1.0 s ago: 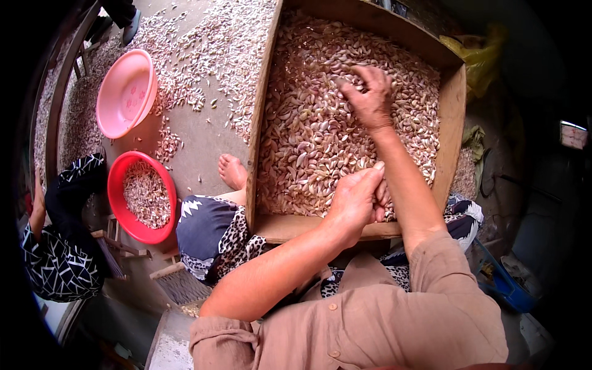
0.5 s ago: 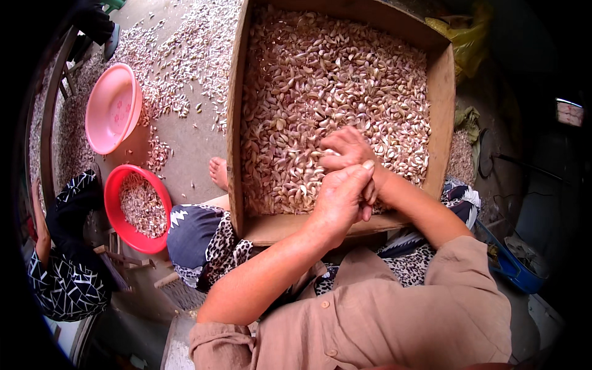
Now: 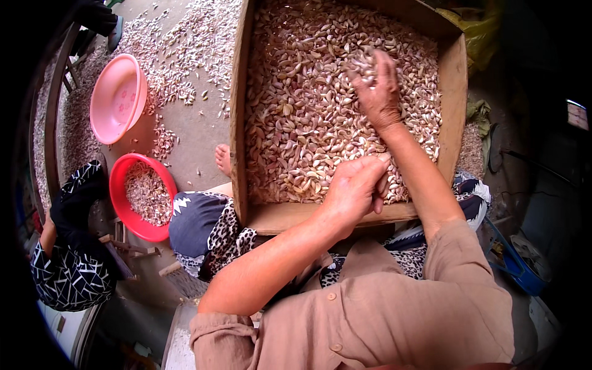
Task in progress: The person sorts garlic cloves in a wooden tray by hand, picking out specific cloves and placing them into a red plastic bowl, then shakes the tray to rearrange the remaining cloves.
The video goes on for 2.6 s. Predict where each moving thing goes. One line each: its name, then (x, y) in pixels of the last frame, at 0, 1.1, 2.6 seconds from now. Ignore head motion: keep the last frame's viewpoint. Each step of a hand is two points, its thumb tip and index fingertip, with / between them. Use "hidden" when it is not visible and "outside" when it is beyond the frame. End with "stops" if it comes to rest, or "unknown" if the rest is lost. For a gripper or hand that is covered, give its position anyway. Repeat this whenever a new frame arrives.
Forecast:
left hand: (385, 153)/(378, 186) (392, 169)/(382, 200) (398, 184)/(388, 213)
right hand: (345, 77)/(372, 51) (384, 89)/(394, 68) (347, 215)/(326, 165)

